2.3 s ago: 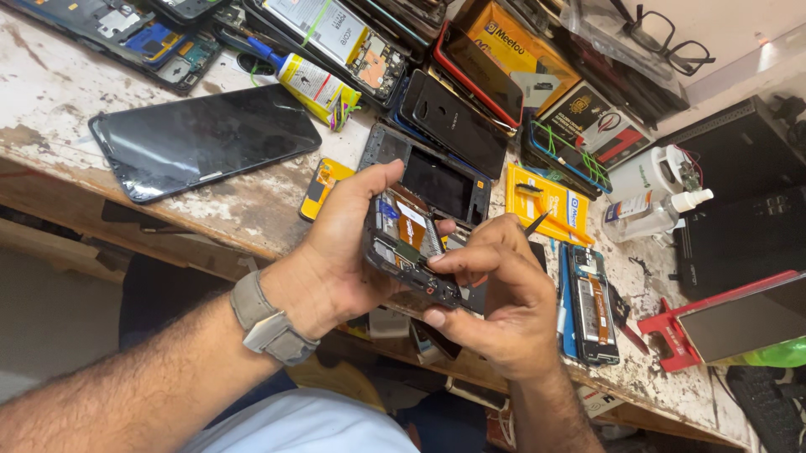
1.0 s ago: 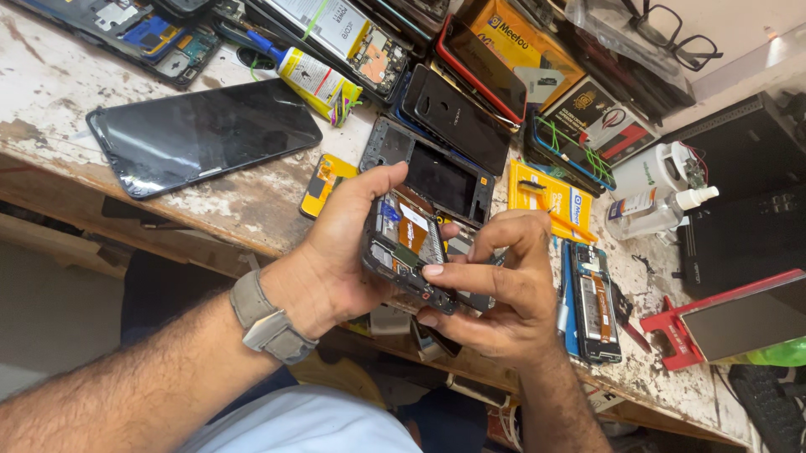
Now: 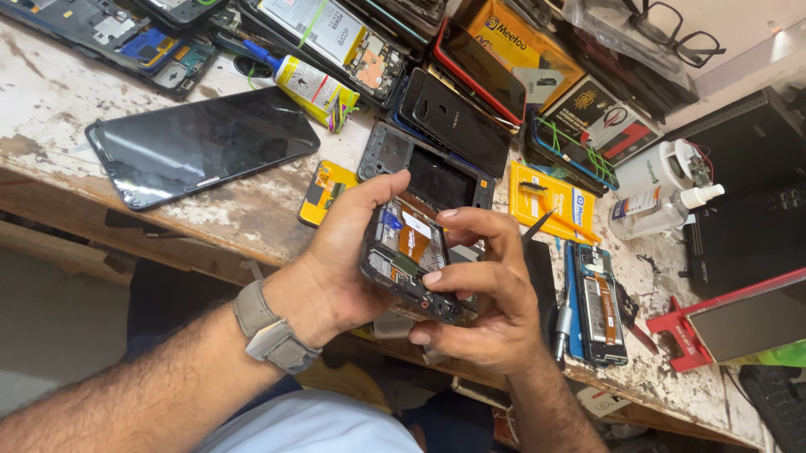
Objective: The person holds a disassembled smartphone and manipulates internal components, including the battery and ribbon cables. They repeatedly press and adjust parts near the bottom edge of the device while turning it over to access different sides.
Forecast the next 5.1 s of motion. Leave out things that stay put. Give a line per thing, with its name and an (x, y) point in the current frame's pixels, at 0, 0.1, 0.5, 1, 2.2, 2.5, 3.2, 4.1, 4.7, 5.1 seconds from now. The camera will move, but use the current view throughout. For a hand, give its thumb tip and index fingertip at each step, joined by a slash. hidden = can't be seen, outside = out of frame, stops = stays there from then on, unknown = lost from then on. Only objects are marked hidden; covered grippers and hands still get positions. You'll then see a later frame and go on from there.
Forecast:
disassembled black smartphone with orange ribbon cable: (407, 250) (408, 251) (410, 257) (353, 215) (401, 334) (399, 332) (394, 336) stops
left hand: (399, 176)/(437, 209) (400, 177)/(437, 212) (406, 181)/(431, 215) (355, 195)/(365, 125) (401, 342)/(400, 318) (397, 340)/(394, 316) (389, 320)/(385, 313) (395, 320)/(379, 316) (389, 318)/(372, 317) (390, 325)/(372, 319)
right hand: (409, 342)/(435, 282) (410, 342)/(436, 281) (404, 339)/(434, 292) (441, 337)/(483, 245) (427, 342)/(445, 306) (418, 339)/(443, 303) (409, 331)/(428, 305) (408, 337)/(424, 307) (404, 344)/(420, 309) (403, 342)/(421, 312)

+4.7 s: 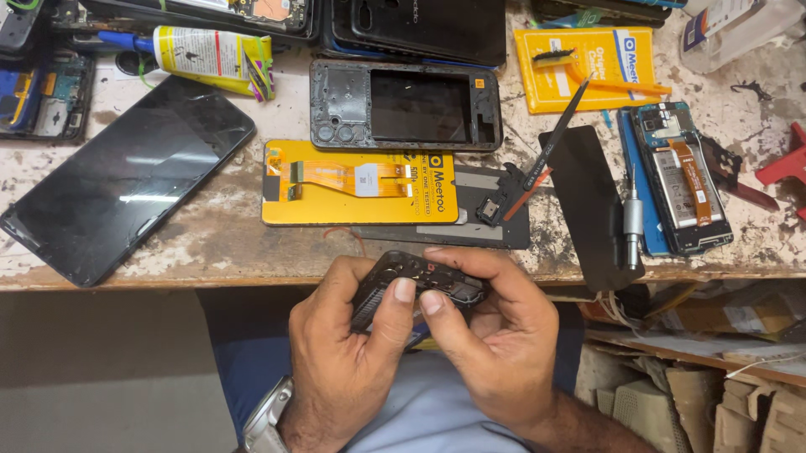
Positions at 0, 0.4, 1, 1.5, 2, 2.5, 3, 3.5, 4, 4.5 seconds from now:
disassembled black smartphone with orange ribbon cable: (408, 298) (411, 299) (414, 299) (412, 296) (407, 303) (408, 304) (407, 303) (399, 300) (391, 308) (390, 308)
left hand: (404, 283)/(389, 284) (408, 291)/(390, 287) (419, 299)/(396, 284) (413, 297)/(396, 275) (408, 303)/(391, 278) (409, 310)/(393, 284) (407, 315)/(391, 286) (398, 310)/(383, 284) (393, 310)/(379, 283) (378, 307)/(379, 288)
right hand: (433, 301)/(440, 258) (432, 300)/(441, 262) (441, 294)/(454, 260) (444, 274)/(456, 228) (427, 284)/(434, 251) (431, 293)/(438, 268) (428, 294)/(439, 273) (420, 286)/(431, 269) (418, 296)/(426, 267) (410, 303)/(421, 274)

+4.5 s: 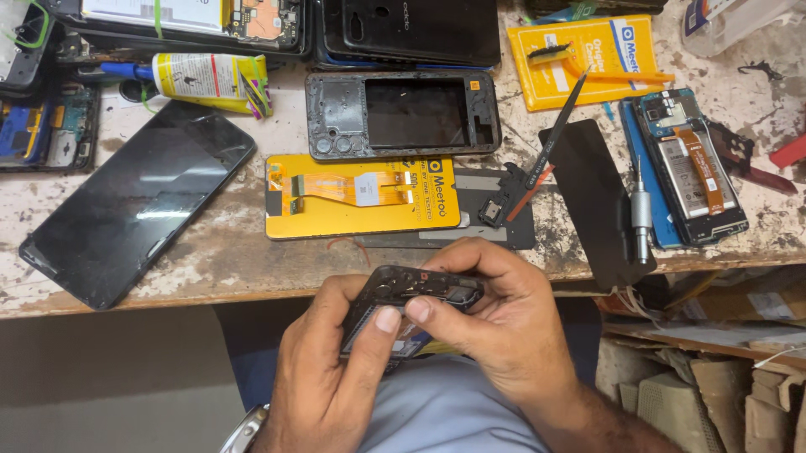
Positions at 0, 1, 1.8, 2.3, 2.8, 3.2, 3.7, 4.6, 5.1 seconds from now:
disassembled black smartphone with orange ribbon cable: (398, 315) (339, 375) (413, 176) (380, 207) (386, 209) (387, 214) (388, 215) (395, 231) (422, 253)
left hand: (385, 314)/(386, 295) (424, 324)/(438, 269) (59, 153)/(339, 82) (325, 112)/(372, 137) (339, 127)/(388, 151) (343, 132)/(403, 153) (347, 131)/(403, 154) (364, 148)/(413, 179) (399, 160)/(446, 190)
right hand: (418, 308)/(428, 278) (442, 326)/(435, 294) (453, 256)/(508, 248) (418, 264)/(444, 220) (418, 281)/(423, 227) (418, 286)/(425, 236) (421, 283)/(422, 238) (419, 299)/(432, 266) (437, 309)/(445, 289)

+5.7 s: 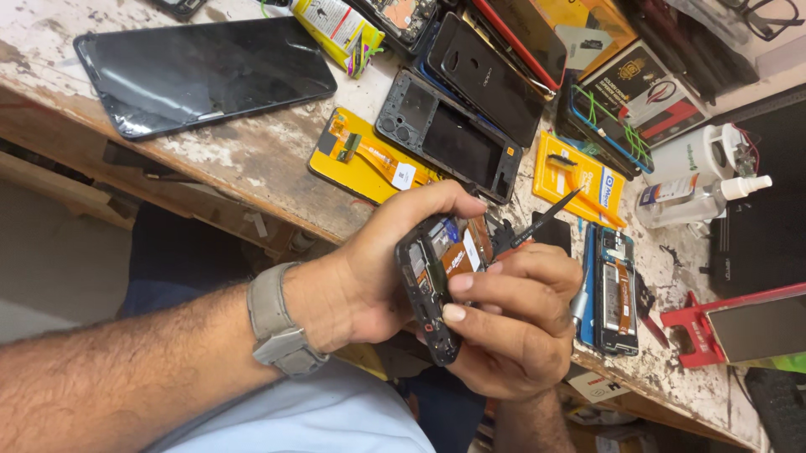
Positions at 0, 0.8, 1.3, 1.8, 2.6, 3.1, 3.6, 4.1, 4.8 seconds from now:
left hand: (469, 197)/(476, 249) (464, 191)/(471, 238) (460, 194)/(458, 241) (468, 195)/(470, 238) (475, 183)/(480, 230) (478, 188)/(477, 234) (483, 190)/(480, 236) (482, 191)/(485, 233) (484, 188)/(475, 235)
right hand: (410, 328)/(453, 313) (428, 363)/(474, 291) (445, 313)/(452, 298) (455, 306)/(462, 297) (472, 296)/(475, 291) (464, 303)/(470, 294) (464, 301)/(473, 292) (465, 300)/(475, 291) (470, 318)/(471, 296)

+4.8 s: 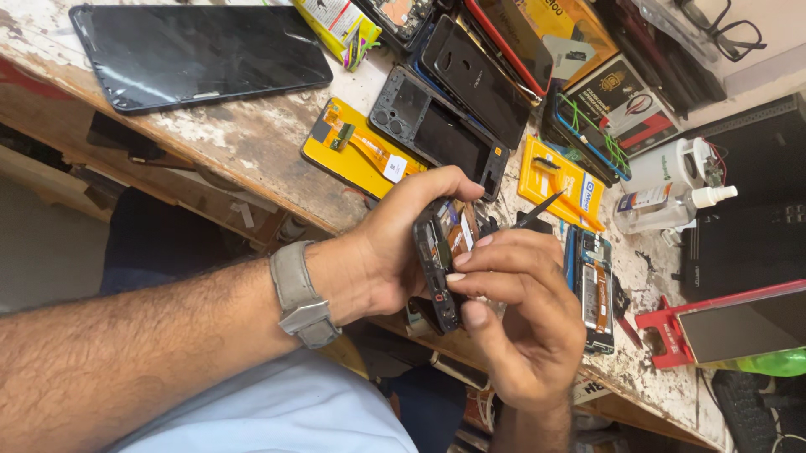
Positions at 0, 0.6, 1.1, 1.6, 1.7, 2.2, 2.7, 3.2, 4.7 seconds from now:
disassembled black smartphone with orange ribbon cable: (445, 253) (450, 258) (444, 272) (473, 237) (455, 236) (431, 250) (407, 287) (394, 282) (392, 274)
left hand: (474, 184)/(464, 227) (476, 190)/(470, 233) (503, 223)/(502, 276) (412, 136)/(464, 256) (441, 257)/(441, 186) (430, 235)/(438, 209) (407, 286)/(413, 256) (402, 260)/(397, 249) (400, 265)/(393, 250)
right hand: (458, 303)/(460, 282) (415, 323)/(465, 288) (500, 278)/(552, 219) (481, 256)/(491, 243) (461, 265)/(462, 248) (448, 276)/(486, 236) (428, 270)/(484, 217) (413, 272)/(457, 225) (408, 275)/(459, 235)

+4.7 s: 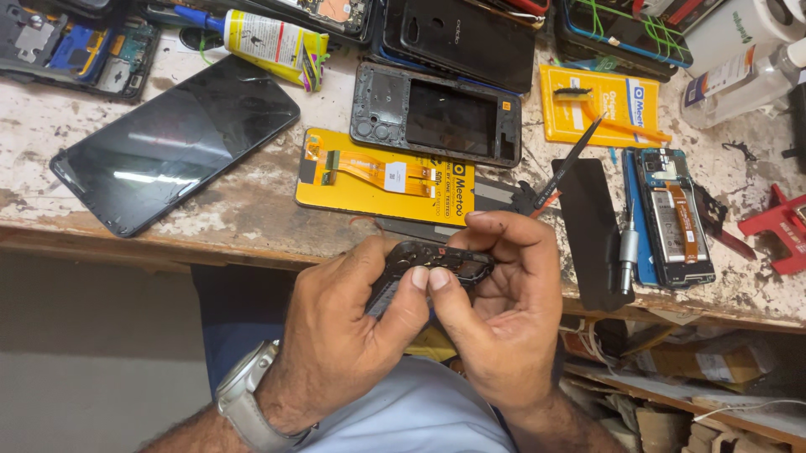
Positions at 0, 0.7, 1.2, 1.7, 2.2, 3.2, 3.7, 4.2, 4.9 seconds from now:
disassembled black smartphone with orange ribbon cable: (418, 283) (417, 285) (422, 290) (422, 295) (419, 292) (420, 293) (420, 297) (431, 298) (461, 271)
left hand: (421, 276)/(412, 259) (419, 274)/(398, 256) (421, 296)/(412, 248) (420, 297)/(412, 253) (417, 300)/(410, 252) (415, 310)/(407, 259) (418, 299)/(408, 253) (433, 292)/(431, 236) (458, 249)/(449, 212)
right hand: (438, 276)/(478, 218) (435, 279)/(477, 228) (446, 263)/(484, 215) (446, 265)/(493, 217) (436, 275)/(450, 240) (433, 285)/(453, 253) (438, 272)/(453, 246) (457, 286)/(465, 248) (485, 256)/(496, 220)

